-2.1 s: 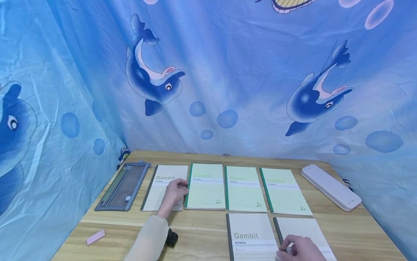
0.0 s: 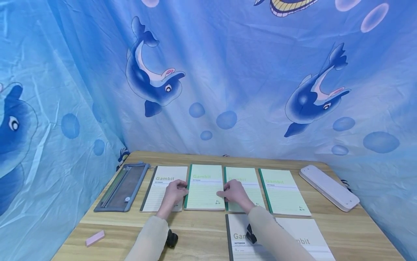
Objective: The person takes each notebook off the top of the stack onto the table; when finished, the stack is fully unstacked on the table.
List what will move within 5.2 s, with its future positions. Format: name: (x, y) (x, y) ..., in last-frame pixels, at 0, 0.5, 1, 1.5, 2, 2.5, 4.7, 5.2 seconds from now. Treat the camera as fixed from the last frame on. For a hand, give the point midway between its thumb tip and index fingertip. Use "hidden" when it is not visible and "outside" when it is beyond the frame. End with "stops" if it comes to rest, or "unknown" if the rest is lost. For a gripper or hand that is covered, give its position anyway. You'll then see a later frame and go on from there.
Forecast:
green Gambit notebook: (205, 187) (205, 187) (205, 187) (208, 186) (211, 186) (208, 196) hidden (204, 241)
right hand: (216, 195) (217, 195) (218, 194) (220, 193) (223, 190) (223, 201) unknown

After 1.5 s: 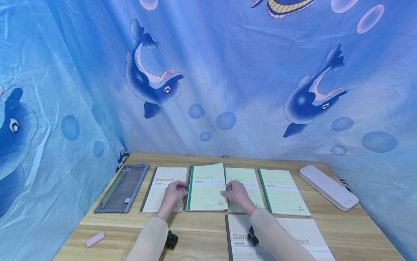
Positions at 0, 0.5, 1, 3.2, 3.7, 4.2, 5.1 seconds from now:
green Gambit notebook: (207, 187) (210, 187) (208, 196) hidden (203, 242) stops
right hand: (220, 194) (222, 191) (222, 202) unknown

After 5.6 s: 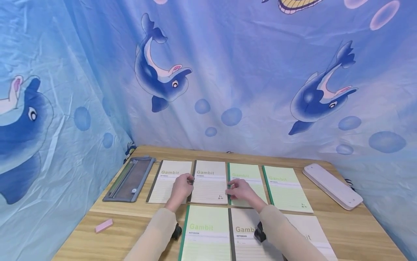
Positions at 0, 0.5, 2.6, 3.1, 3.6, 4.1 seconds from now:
cream Gambit notebook with dark spine: (209, 182) (209, 182) (155, 203) (154, 218) (153, 235) (154, 234)
left hand: (188, 185) (189, 187) (130, 204) unknown

